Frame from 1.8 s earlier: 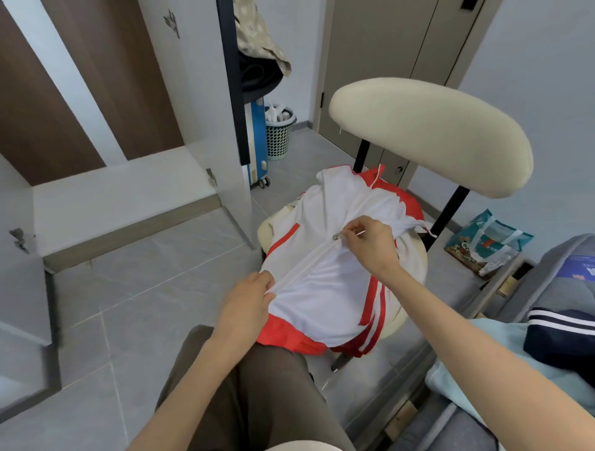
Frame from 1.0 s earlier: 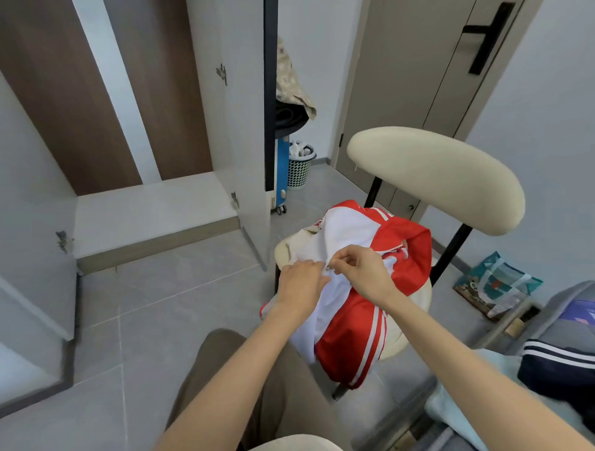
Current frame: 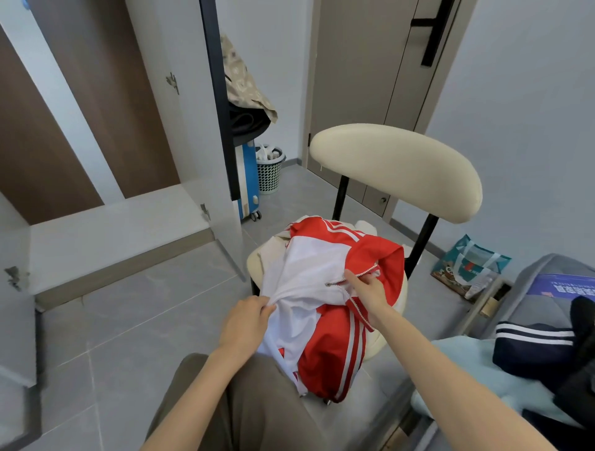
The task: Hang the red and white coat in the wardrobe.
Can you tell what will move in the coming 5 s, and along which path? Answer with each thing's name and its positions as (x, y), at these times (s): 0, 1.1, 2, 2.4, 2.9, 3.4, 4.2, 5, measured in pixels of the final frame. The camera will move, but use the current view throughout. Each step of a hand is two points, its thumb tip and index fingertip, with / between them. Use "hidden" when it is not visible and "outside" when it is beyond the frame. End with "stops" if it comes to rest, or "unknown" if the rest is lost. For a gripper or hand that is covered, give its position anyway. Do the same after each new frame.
red and white zip jacket: (325, 293) (193, 210) outside outside outside outside outside outside
left hand: (272, 302)/(265, 318) (199, 204)/(135, 151) outside outside outside outside outside outside
right hand: (346, 271)/(348, 273) (139, 97)/(150, 129) outside outside outside outside outside outside

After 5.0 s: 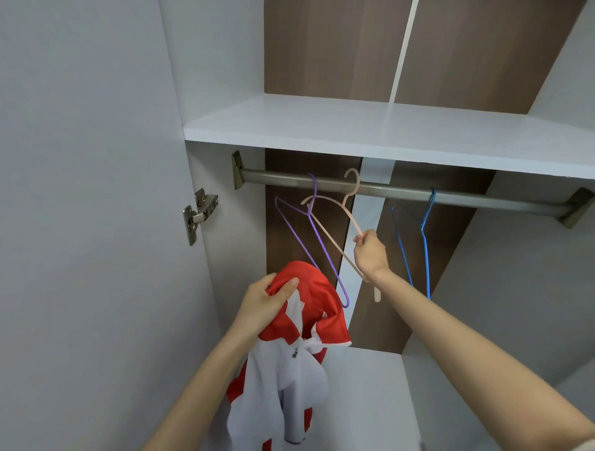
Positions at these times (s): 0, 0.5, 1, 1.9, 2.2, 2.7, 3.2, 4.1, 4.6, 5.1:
red and white zip jacket: (288, 358) (306, 441) outside outside hidden hidden hidden outside outside outside
pale pink plastic hanger: (344, 232) (398, 293) outside outside outside outside outside outside outside outside
left hand: (295, 274)/(293, 276) (319, 334)/(315, 332) (342, 444)/(334, 440) outside outside unknown
right hand: (362, 235)/(357, 240) (450, 295)/(441, 294) outside outside outside unknown

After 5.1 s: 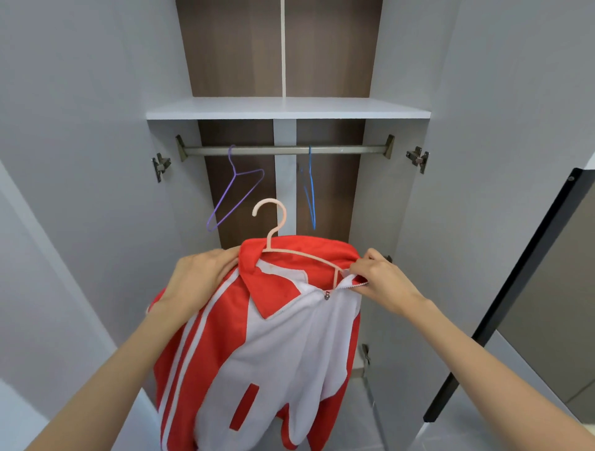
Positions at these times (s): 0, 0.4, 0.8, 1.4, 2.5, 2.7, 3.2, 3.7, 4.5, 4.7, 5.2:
red and white zip jacket: (265, 344) (292, 329) (291, 336) (311, 342) (309, 334) (316, 338) (345, 343) (339, 352) (321, 365) (310, 367) (313, 363)
pale pink plastic hanger: (272, 254) (293, 231) (317, 236) (322, 261) (367, 249) (356, 248) (358, 253) (363, 267) (356, 290) (347, 294) (322, 287)
left hand: (240, 262)/(250, 247) (262, 249)/(270, 241) (282, 246)/(297, 244) (252, 210)/(245, 233) (247, 220)/(268, 223) (261, 231)/(273, 230) (277, 244)/(277, 248) (272, 249)/(256, 252) (327, 283)/(327, 295) (319, 289)/(316, 303) (290, 283)/(294, 290)
right hand: (347, 285)/(355, 282) (313, 260)/(327, 221) (320, 245)/(327, 245) (326, 279)/(328, 271) (369, 260)/(369, 269) (362, 255)/(360, 266) (364, 260)/(373, 272) (366, 275)/(363, 269) (369, 277)/(374, 290) (365, 291)/(374, 297) (371, 285)/(381, 285)

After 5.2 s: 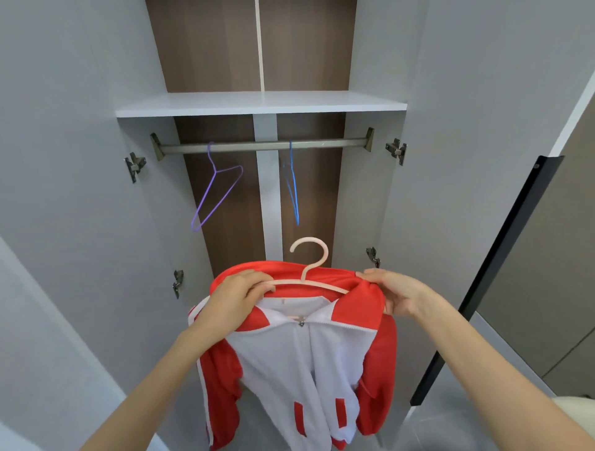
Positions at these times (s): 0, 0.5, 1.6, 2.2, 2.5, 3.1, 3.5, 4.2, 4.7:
red and white zip jacket: (297, 358) (301, 370) (291, 361) (309, 366) (305, 362) (290, 371) (297, 381) (256, 386) (261, 396)
pale pink plastic hanger: (304, 283) (318, 285) (318, 271) (312, 274) (313, 278) (301, 280) (293, 281) (266, 283) (258, 284)
left hand: (272, 281)/(276, 287) (280, 280)/(285, 288) (282, 264)/(287, 259) (269, 261)/(262, 272) (258, 256)/(254, 268) (234, 252)/(233, 255) (255, 276)/(267, 282) (221, 274)/(239, 276) (215, 278)/(230, 280)
right hand: (353, 278)/(362, 277) (361, 290)/(361, 290) (314, 274)/(324, 288) (311, 273)/(326, 288) (314, 280)/(327, 295) (303, 279)/(323, 297) (304, 284)/(319, 297) (336, 305)/(326, 320) (352, 313)/(349, 317)

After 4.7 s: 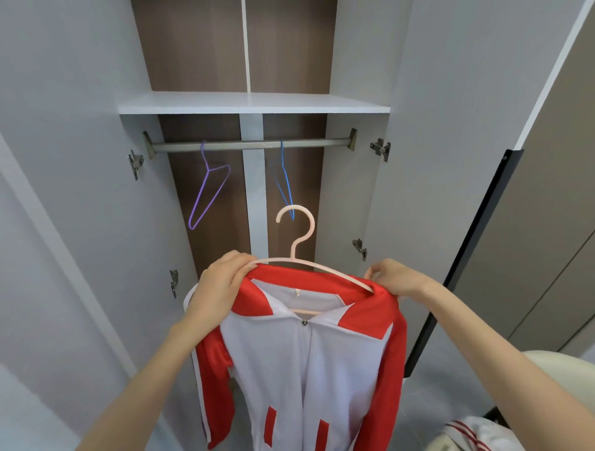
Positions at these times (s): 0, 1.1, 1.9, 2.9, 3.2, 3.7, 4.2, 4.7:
red and white zip jacket: (297, 363) (337, 304) (348, 259) (326, 243) (328, 243) (307, 238) stops
pale pink plastic hanger: (294, 261) (337, 222) (332, 168) (316, 160) stops
left hand: (247, 261)/(260, 263) (301, 213)/(300, 209) (291, 180)/(281, 172) (287, 186)/(285, 172) (286, 178)/(283, 166) (289, 181)/(285, 171) (313, 225)/(309, 213) (369, 316)/(369, 294)
right hand: (367, 286)/(366, 289) (351, 226)/(358, 236) (336, 171)/(335, 177) (316, 163)/(314, 168) (320, 165)/(320, 168) (321, 184)/(319, 181) (349, 235)/(342, 230) (420, 346)/(413, 334)

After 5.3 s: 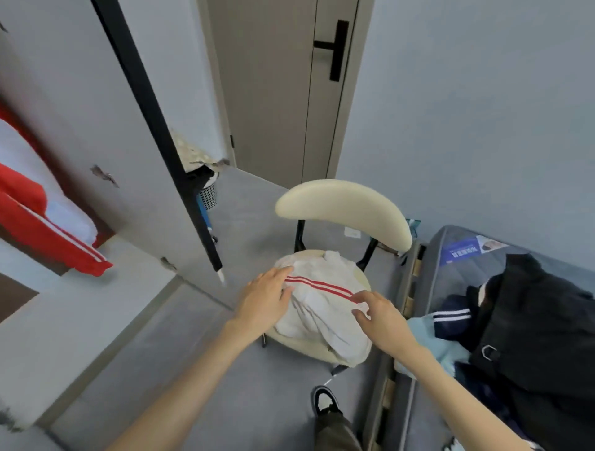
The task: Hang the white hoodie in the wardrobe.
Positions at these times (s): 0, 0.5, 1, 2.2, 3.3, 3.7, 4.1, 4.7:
white hoodie with red stripes: (321, 302) (321, 302) (321, 302) (335, 251) (284, 258) (270, 275) (302, 229) (359, 194)
left hand: (291, 282)/(291, 263) (332, 289)/(327, 278) (320, 313)/(317, 295) (313, 212)/(313, 216) (238, 161)/(248, 151) (241, 149)/(245, 135) (236, 152)/(258, 136) (334, 127)/(345, 112)
right hand: (354, 306)/(350, 296) (388, 308)/(385, 299) (340, 312)/(347, 295) (361, 153)/(360, 157) (280, 153)/(271, 159) (294, 230)/(303, 227) (374, 103)/(361, 107) (440, 50)/(436, 47)

